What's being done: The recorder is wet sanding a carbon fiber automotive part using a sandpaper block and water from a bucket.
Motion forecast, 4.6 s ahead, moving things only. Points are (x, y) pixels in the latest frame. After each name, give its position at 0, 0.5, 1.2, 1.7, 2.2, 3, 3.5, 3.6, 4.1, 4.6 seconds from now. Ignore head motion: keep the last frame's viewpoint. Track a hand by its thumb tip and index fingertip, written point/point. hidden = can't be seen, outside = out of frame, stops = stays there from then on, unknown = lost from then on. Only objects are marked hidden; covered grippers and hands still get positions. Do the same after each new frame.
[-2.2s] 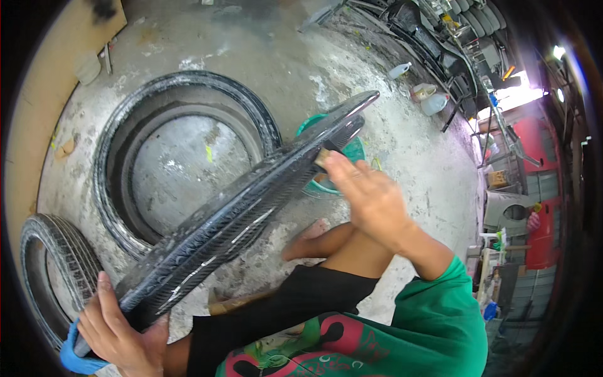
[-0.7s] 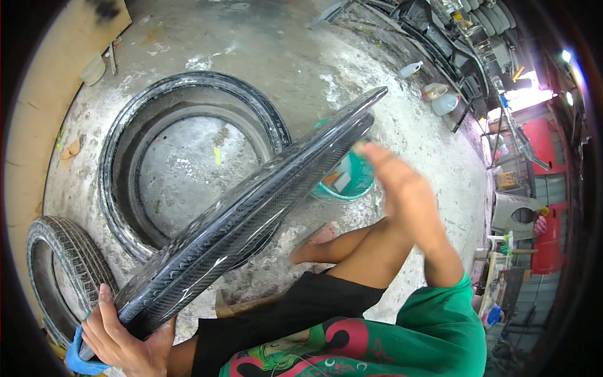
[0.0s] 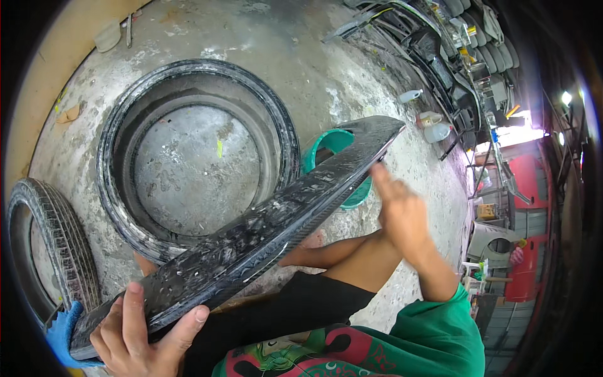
long black carbon fiber car part: (253, 240) (257, 242) (258, 238) (262, 233) (265, 240) (268, 243) (268, 246) (273, 245) (275, 234) (267, 225)
wooden sanding block with black sandpaper: (363, 171) (357, 182) (327, 237) (344, 205) (358, 190) (354, 197) (398, 167) (401, 181) (403, 188) (367, 196)
left hand: (178, 323)/(202, 301) (173, 329)/(180, 308) (178, 325)/(181, 308) (177, 320)/(176, 309) (175, 326)/(180, 310) (161, 329)/(175, 309) (165, 330)/(184, 317) (170, 327)/(185, 316) (167, 330)/(165, 319) (148, 319)/(147, 312)
right hand: (386, 198)/(377, 163) (376, 212)/(362, 186) (356, 255)/(327, 212) (368, 232)/(356, 206) (379, 220)/(364, 185) (376, 222)/(358, 196) (410, 177)/(402, 163) (408, 193)/(403, 170) (409, 195)/(399, 162) (374, 207)/(357, 176)

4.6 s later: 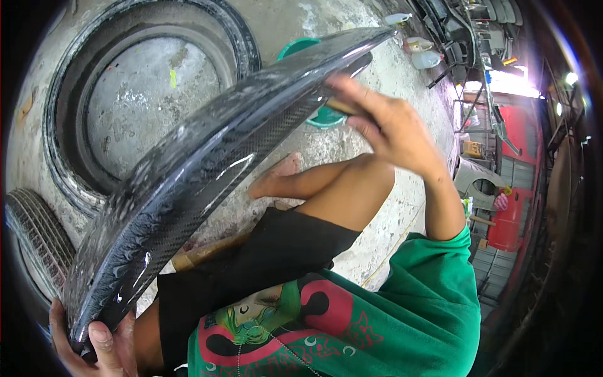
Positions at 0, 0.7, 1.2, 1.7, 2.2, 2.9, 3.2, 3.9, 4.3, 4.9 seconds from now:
long black carbon fiber car part: (207, 156) (186, 150) (186, 168) (168, 192) (162, 212) (152, 214) (150, 200) (147, 222) (111, 254) (112, 255)
wooden sanding block with black sandpaper: (347, 107) (303, 131) (304, 139) (342, 115) (249, 197) (263, 179) (264, 183) (268, 194) (158, 297) (178, 287)
left hand: (97, 306)/(75, 308) (89, 299)/(57, 304) (97, 299)/(72, 311) (112, 290)/(79, 290) (125, 314)/(53, 301) (117, 313)/(56, 309) (115, 303)/(73, 306) (119, 306)/(60, 299) (127, 305)/(63, 303) (120, 303)/(43, 297)
right hand: (356, 123)/(330, 79) (327, 146)/(317, 75) (319, 157)/(291, 100) (341, 121)/(351, 61) (268, 213)/(255, 137) (283, 190)/(263, 125) (222, 263)/(180, 209) (267, 203)/(242, 146) (200, 303)/(133, 273) (189, 294)/(139, 249)

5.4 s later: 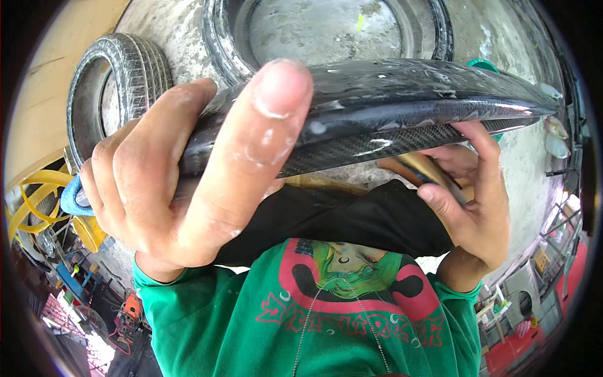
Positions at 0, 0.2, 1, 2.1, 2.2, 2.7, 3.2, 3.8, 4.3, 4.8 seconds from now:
long black carbon fiber car part: (349, 113) (357, 106) (360, 110) (351, 109) (353, 105) (295, 102) (282, 102) (287, 102) (309, 90) (317, 88)
wooden sanding block with black sandpaper: (429, 174) (357, 184) (464, 216) (425, 157) (429, 155) (456, 142) (443, 139) (440, 129) (368, 109) (448, 90)
left hand: (274, 161)/(247, 72) (274, 165)/(233, 82) (288, 168)/(234, 75) (296, 166)/(280, 82) (298, 163)/(285, 81) (251, 109)/(328, 81) (276, 133)/(310, 86) (302, 158)/(306, 69) (269, 154)/(224, 41) (275, 132)/(236, 13)
right hand: (420, 190)/(449, 118) (357, 207)/(358, 135) (496, 241)/(491, 148) (455, 184)/(443, 168) (457, 178)/(447, 164) (474, 159)/(467, 140) (452, 160)/(462, 132) (471, 139)/(466, 122) (412, 135)/(399, 101) (470, 133)/(471, 101)

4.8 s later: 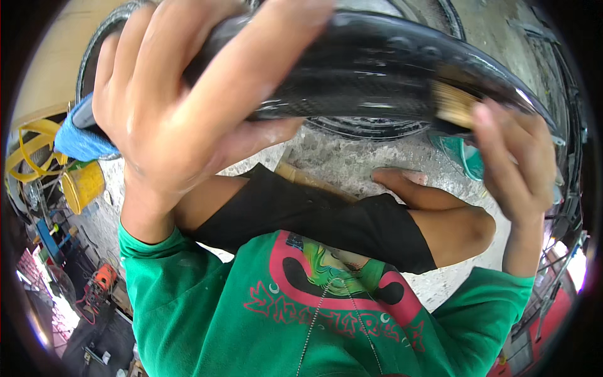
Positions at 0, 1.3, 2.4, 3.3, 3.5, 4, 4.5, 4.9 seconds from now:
long black carbon fiber car part: (349, 71) (357, 74) (364, 61) (325, 38) (325, 62) (363, 74) (315, 55) (345, 38)
wooden sanding block with black sandpaper: (457, 106) (432, 108) (469, 100) (308, 76) (402, 77) (475, 102) (363, 70) (351, 66)
left hand: (297, 108)/outside (307, 102)/outside (309, 103)/outside (291, 65)/outside (329, 65)/outside (329, 78)/outside (311, 76)/outside (335, 106)/outside
right hand: (471, 151)/(476, 116) (469, 163)/(468, 117) (484, 142)/(476, 95) (438, 157)/(412, 81) (461, 129)/(438, 75) (495, 135)/(483, 93) (456, 155)/(417, 75) (417, 113)/(394, 91)

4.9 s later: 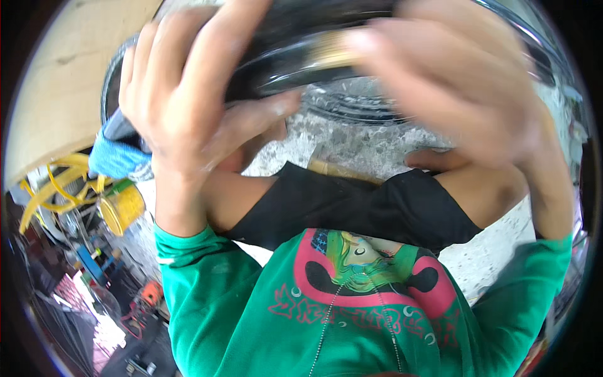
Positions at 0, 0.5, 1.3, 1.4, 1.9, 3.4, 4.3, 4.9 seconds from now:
long black carbon fiber car part: (311, 28) (350, 62) (356, 71) (348, 73) (367, 71) (474, 42) (456, 29) (309, 43)
wooden sanding block with black sandpaper: (334, 52) (385, 167) (457, 135) (474, 138) (509, 141) (467, 82) (562, 107) (380, 87)
left hand: (327, 91)/outside (298, 115)/(251, 14) (315, 131)/(216, 30) (315, 134)/(212, 32) (301, 142)/(221, 26) (280, 92)/(213, 17) (283, 82)/outside (275, 103)/outside
right hand: (410, 80)/(381, 64) (413, 181)/(393, 101) (459, 147)/(453, 87) (472, 142)/(475, 82) (502, 137)/(520, 87) (472, 112)/(472, 112) unknown

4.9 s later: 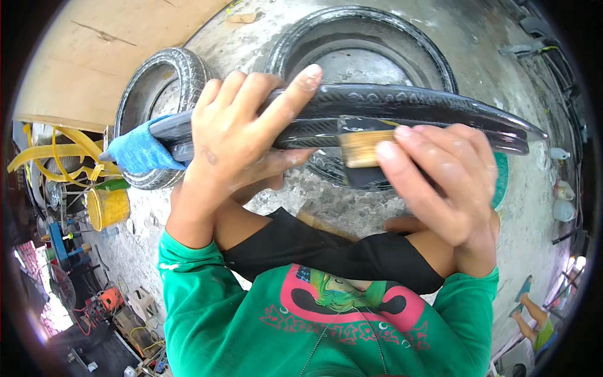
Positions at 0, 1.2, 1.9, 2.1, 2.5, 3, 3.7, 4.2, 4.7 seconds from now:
long black carbon fiber car part: (330, 113) (245, 112) (242, 116) (247, 117) (295, 99) (295, 99) (295, 99) (284, 110) (299, 122)
wooden sanding block with black sandpaper: (369, 151) (334, 137) (331, 151) (332, 155) (311, 141) (265, 144) (270, 171) (348, 149) (420, 147)
left hand: (293, 150)/(322, 73) (290, 127)/(271, 81) (287, 132)/(277, 87) (287, 143)/(276, 93) (279, 156)/(238, 111) (250, 149)/(225, 125) (250, 166)/(226, 156) (283, 148)/(260, 62) (284, 165)/(261, 100)
right hand: (407, 167)/(393, 148) (348, 129)/(326, 90) (349, 147)/(319, 83) (339, 146)/(307, 92) (323, 170)/(305, 110) (292, 206)/(271, 136) (304, 211)/(273, 170) (368, 182)/(337, 159) (424, 176)/(410, 144)

